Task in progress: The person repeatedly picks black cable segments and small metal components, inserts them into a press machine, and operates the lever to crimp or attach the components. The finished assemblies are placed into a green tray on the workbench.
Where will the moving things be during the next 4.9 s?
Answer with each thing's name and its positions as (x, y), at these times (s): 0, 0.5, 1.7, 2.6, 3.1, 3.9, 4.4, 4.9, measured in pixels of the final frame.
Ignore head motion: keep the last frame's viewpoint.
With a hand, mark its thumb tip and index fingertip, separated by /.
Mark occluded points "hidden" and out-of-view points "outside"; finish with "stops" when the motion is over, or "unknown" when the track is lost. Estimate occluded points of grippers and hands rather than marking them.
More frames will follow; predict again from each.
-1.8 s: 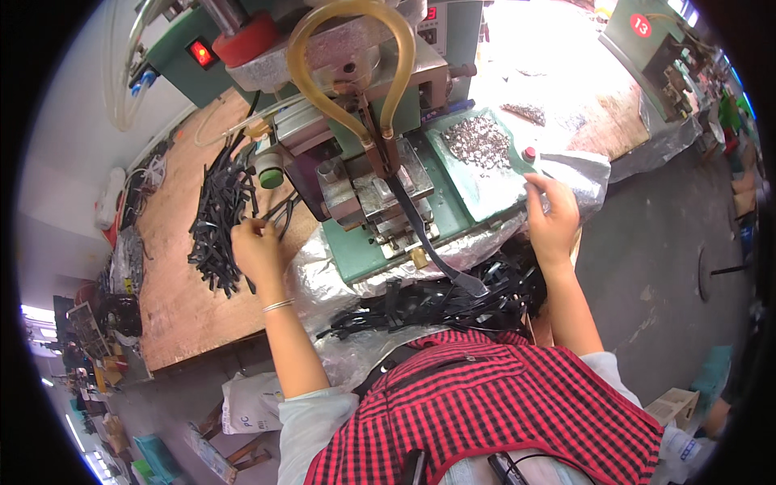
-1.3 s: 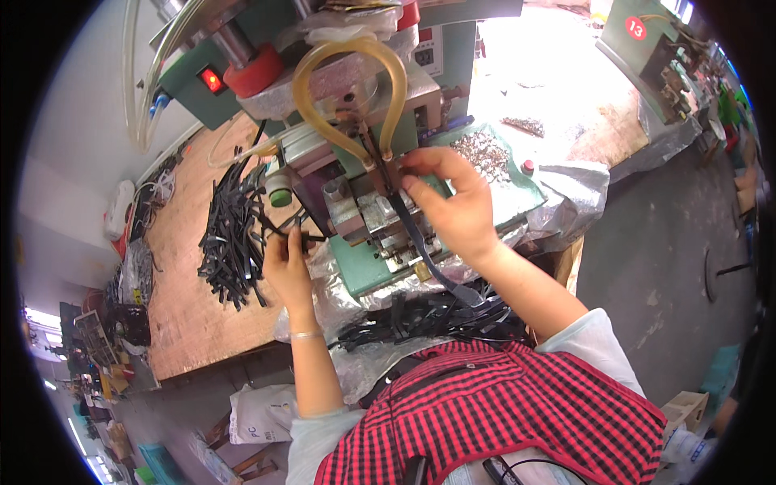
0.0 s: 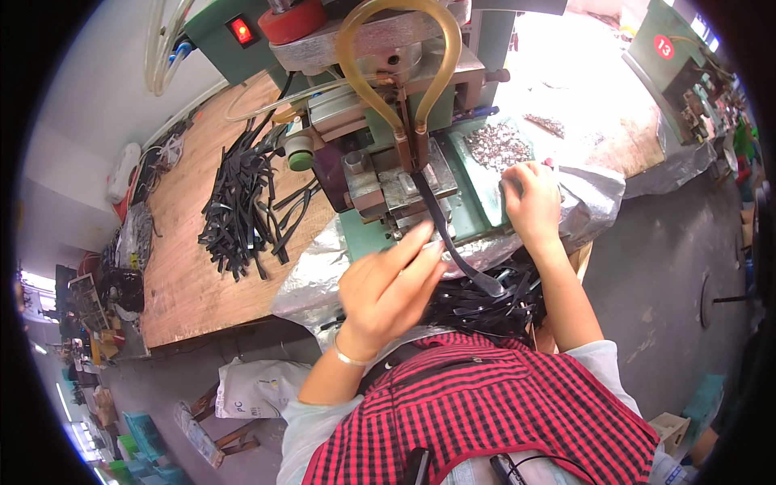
black plastic temple arm: hidden (279, 205) hidden (448, 235) (448, 235) (448, 235) hidden hidden
black plastic temple arm: hidden hidden hidden hidden hidden (285, 216) (434, 251) (443, 248)
left hand: (436, 261)/(437, 245) (282, 229)/(278, 226) (391, 242)/(388, 234) (331, 288)/(320, 283) (304, 194)/(301, 188) (286, 211)/(291, 205) (451, 234)/(447, 226) (446, 229)/(451, 219)
right hand: (507, 182)/(508, 175) (505, 171)/(505, 161) (424, 163)/(432, 125) (515, 182)/(518, 180) (543, 194)/(542, 185) (429, 168)/(443, 137) (464, 164)/(466, 117) (497, 183)/(506, 180)

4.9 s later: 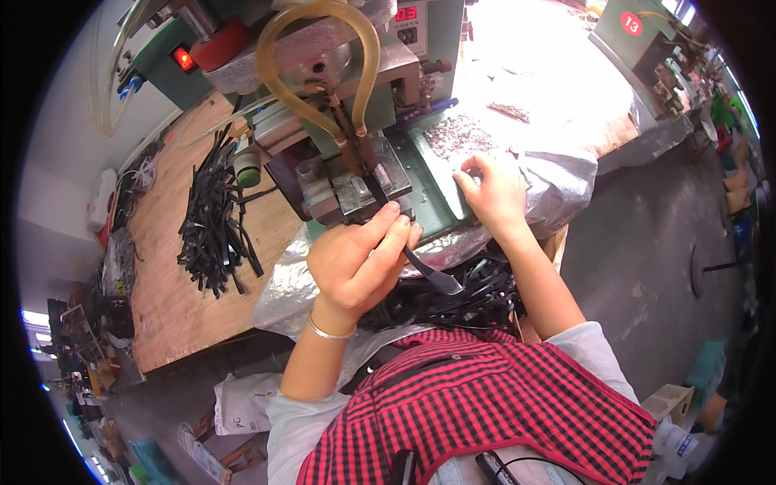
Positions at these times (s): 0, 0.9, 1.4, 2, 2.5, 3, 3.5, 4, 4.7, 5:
black plastic temple arm: hidden hidden (247, 202) (383, 267) (402, 247) (408, 247) (408, 247) (408, 247) hidden hidden
black plastic temple arm: hidden hidden hidden (253, 249) (253, 249) (253, 249) (257, 234) (238, 255) (196, 213) (405, 244)
left hand: (405, 229)/(405, 220) (255, 201)/(256, 198) (252, 196)/(249, 192) (390, 255)/(388, 247) (407, 231)/(403, 225) (175, 311)/(171, 298) (252, 248)/(248, 250) (229, 245)/(231, 242) (234, 183)/(233, 176) (411, 230)/(406, 221)
right hand: (460, 176)/(469, 172) (522, 188)/(521, 177) (395, 161)/(394, 141) (384, 191)/(373, 128) (477, 171)/(482, 160) (481, 162)/(485, 156) (480, 175)/(483, 168) (485, 161)/(483, 155) (384, 184)/(381, 134) (480, 176)/(466, 161)

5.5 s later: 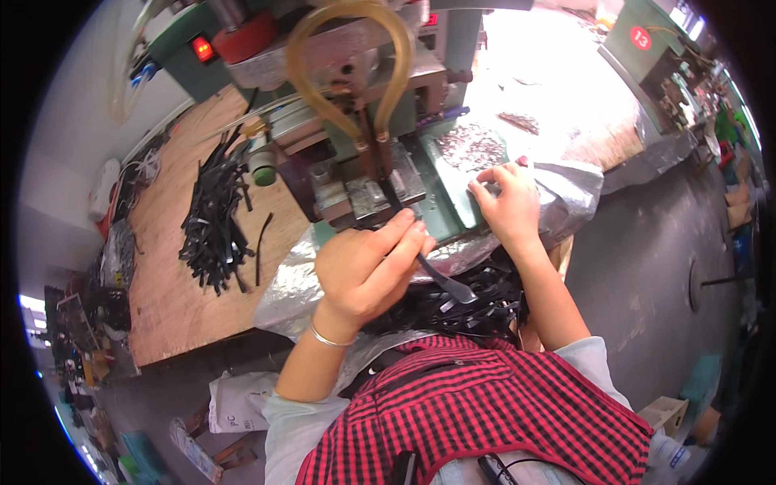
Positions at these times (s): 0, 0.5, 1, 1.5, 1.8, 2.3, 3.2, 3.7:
black plastic temple arm: (258, 247) (258, 247) (268, 233) (274, 223) (230, 230) (418, 250) (457, 255) (457, 255)
bunch of black plastic temple arms: hidden hidden hidden hidden (212, 144) (212, 144) (229, 143) (262, 190)
left hand: (416, 238)/(421, 228) (221, 252)/(214, 246) (242, 240)/(238, 233) (279, 231)/(276, 226) (240, 223)/(237, 218) (425, 241)/(423, 241) (243, 147)/(235, 133) (263, 189)/(265, 183)
right hand: (480, 186)/(487, 181) (481, 173)/(482, 163) (534, 205)/(536, 195) (405, 165)/(413, 136) (392, 174)/(405, 123) (512, 153)/(524, 128) (508, 175)/(509, 173) (520, 188)/(518, 181)

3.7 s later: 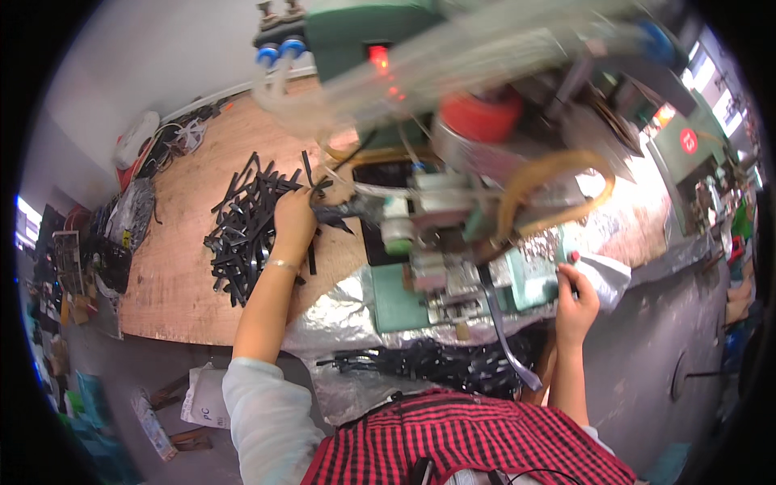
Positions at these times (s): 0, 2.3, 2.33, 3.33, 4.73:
black plastic temple arm: hidden (297, 249) (308, 263) (484, 325) (478, 320)
left hand: (310, 205)/(314, 200) (371, 232)/(360, 212) (392, 248)/(381, 229) (472, 322)/(486, 312) (327, 260)/(329, 265)
right hand: (563, 276)/(563, 269) (476, 259)/(502, 211) (481, 265)/(504, 212) (542, 267)/(547, 264) (488, 249)/(498, 235)

